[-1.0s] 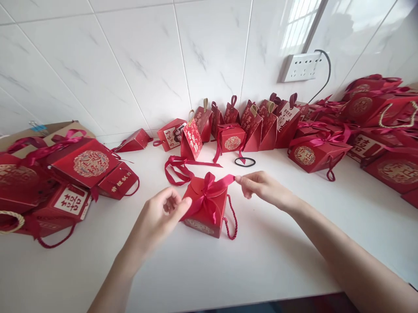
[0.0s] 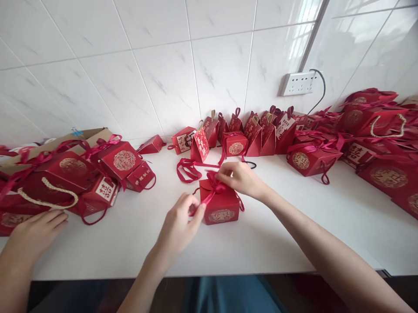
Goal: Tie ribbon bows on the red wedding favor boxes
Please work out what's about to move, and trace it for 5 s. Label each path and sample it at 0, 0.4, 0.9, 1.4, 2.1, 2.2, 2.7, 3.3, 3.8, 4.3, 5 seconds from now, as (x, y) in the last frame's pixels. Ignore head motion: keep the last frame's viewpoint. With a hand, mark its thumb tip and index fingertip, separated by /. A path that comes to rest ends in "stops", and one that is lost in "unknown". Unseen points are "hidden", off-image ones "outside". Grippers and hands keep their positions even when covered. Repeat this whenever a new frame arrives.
red favor box with rope handles: (219, 203) (207, 200) (228, 260) (224, 292) (224, 244) (224, 246) (226, 244) (230, 230) (215, 215) (224, 207) (232, 208)
crimson satin ribbon: (216, 186) (215, 182) (233, 219) (217, 193) (224, 226) (224, 228) (227, 223) (230, 201) (213, 191) (218, 186) (225, 187)
left hand: (202, 204)/(196, 215) (126, 179)/(123, 187) (152, 164)/(147, 173) (193, 136)/(188, 147) (218, 229)/(223, 222) (218, 230)/(225, 222) (223, 227)/(226, 222) (225, 201)/(228, 204) (209, 195)/(213, 198) (218, 190)/(217, 189) (219, 188)/(221, 188)
right hand: (219, 175)/(224, 180) (268, 147)/(270, 157) (285, 150)/(287, 165) (216, 149)/(224, 166) (232, 226)/(233, 231) (231, 225)/(233, 232) (233, 223)/(234, 232) (235, 206)/(234, 210) (219, 194)/(219, 199) (222, 187)/(222, 190) (235, 193)/(237, 193)

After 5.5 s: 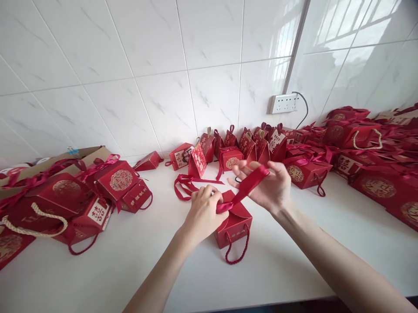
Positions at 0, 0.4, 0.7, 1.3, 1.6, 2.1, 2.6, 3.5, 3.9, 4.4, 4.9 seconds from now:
red favor box with rope handles: (232, 222) (229, 219) (230, 212) (216, 200) (212, 200) (217, 198) (220, 199) (218, 196) (218, 200) (219, 202) (224, 207)
crimson satin ribbon: (242, 191) (239, 186) (241, 184) (228, 179) (203, 161) (216, 156) (219, 142) (223, 149) (216, 162) (215, 160) (214, 165)
left hand: (219, 208)/(221, 207) (220, 193)/(219, 195) (207, 190)/(193, 203) (161, 133)/(177, 155) (202, 145)/(205, 136) (208, 145)/(205, 151) (226, 158)/(225, 160) (229, 158)/(225, 157) (213, 147)/(213, 155) (212, 151)/(211, 159) (218, 155)/(216, 161)
right hand: (264, 160)/(265, 175) (236, 141)/(242, 156) (238, 129)/(231, 160) (244, 120)/(231, 155) (233, 116)/(227, 147) (214, 163)/(226, 174) (218, 150)/(225, 145) (229, 135)/(234, 144) (223, 172)/(220, 175) (215, 173)/(219, 158) (231, 167)/(221, 166)

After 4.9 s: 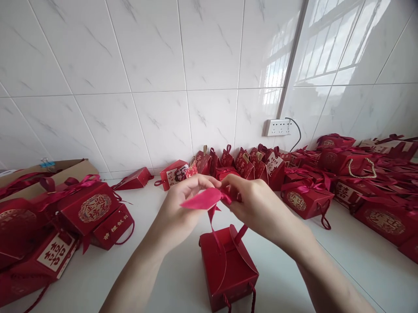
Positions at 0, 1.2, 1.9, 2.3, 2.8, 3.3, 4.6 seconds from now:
crimson satin ribbon: (214, 199) (228, 193) (227, 240) (225, 248) (225, 249) (225, 253) (226, 254)
left hand: (220, 190)/(218, 195) (212, 186)/(222, 196) (187, 250)/(179, 262) (172, 269)/(151, 282) (200, 261)/(197, 256) (197, 254)/(193, 280) (207, 258)/(200, 290)
right hand: (234, 201)/(222, 198) (237, 170)/(245, 156) (285, 195)/(291, 188) (289, 222)/(294, 213) (258, 242)/(255, 239) (245, 254)/(258, 260) (252, 256)/(264, 261)

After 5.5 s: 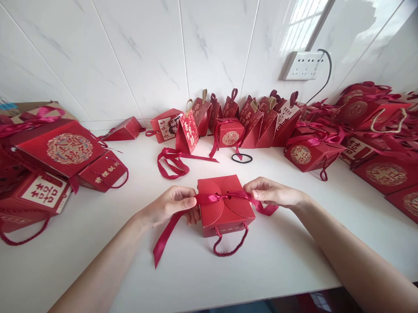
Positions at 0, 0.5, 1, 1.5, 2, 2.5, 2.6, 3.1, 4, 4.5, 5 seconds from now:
red favor box with rope handles: (225, 205) (222, 206) (220, 205) (223, 207) (224, 205) (223, 205) (223, 207) (227, 215) (232, 218) (234, 222) (232, 222)
crimson satin ribbon: (221, 197) (219, 197) (218, 195) (220, 198) (220, 198) (216, 192) (218, 193) (222, 197) (229, 194) (234, 203) (229, 198)
right hand: (250, 196)/(253, 210) (250, 201)/(249, 208) (247, 204)/(244, 208) (249, 201)/(250, 203) (255, 198)/(258, 204) (228, 198)/(229, 202) (221, 190)/(221, 196) (225, 191)/(218, 187) (225, 188)/(230, 180) (226, 191)/(222, 198) (224, 197)/(221, 202)

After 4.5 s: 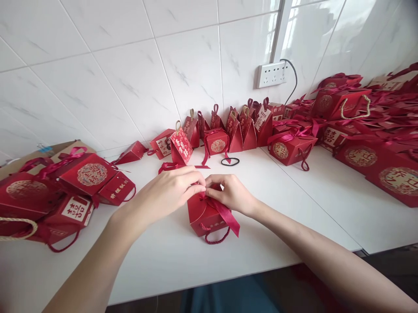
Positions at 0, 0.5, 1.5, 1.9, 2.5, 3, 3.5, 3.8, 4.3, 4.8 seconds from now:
crimson satin ribbon: (209, 198) (205, 195) (203, 192) (204, 193) (202, 194) (202, 194) (202, 191) (204, 190) (205, 192) (204, 194)
left hand: (199, 183)/(200, 191) (205, 182)/(199, 184) (195, 185)/(194, 188) (192, 186)/(192, 189) (188, 194)/(188, 199) (198, 181)/(198, 182) (201, 195)/(202, 197) (205, 189)/(206, 197) (201, 190)/(200, 204) (199, 188)/(202, 202)
right hand: (204, 190)/(201, 196) (202, 194)/(200, 199) (202, 192)/(200, 195) (202, 193)/(199, 195) (201, 193)/(199, 196) (201, 195)/(198, 198) (207, 191)/(205, 194) (205, 189)/(205, 192) (206, 188)/(205, 189) (207, 194)/(206, 197)

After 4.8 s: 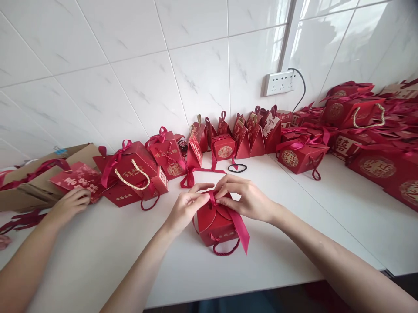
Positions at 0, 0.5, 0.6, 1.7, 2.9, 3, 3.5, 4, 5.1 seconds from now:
left hand: (209, 194)/(212, 209) (203, 196)/(200, 217) (202, 198)/(198, 218) (199, 213)/(197, 224) (197, 208)/(194, 207) (199, 208)/(197, 208) (202, 212)/(207, 203) (207, 208)/(209, 198) (202, 212)/(191, 227)
right hand: (217, 200)/(216, 203) (223, 196)/(219, 203) (224, 196)/(220, 203) (231, 204)/(229, 208) (219, 191)/(229, 192) (218, 185)/(228, 189) (210, 181)/(220, 187) (225, 176)/(240, 189) (224, 203)/(244, 212)

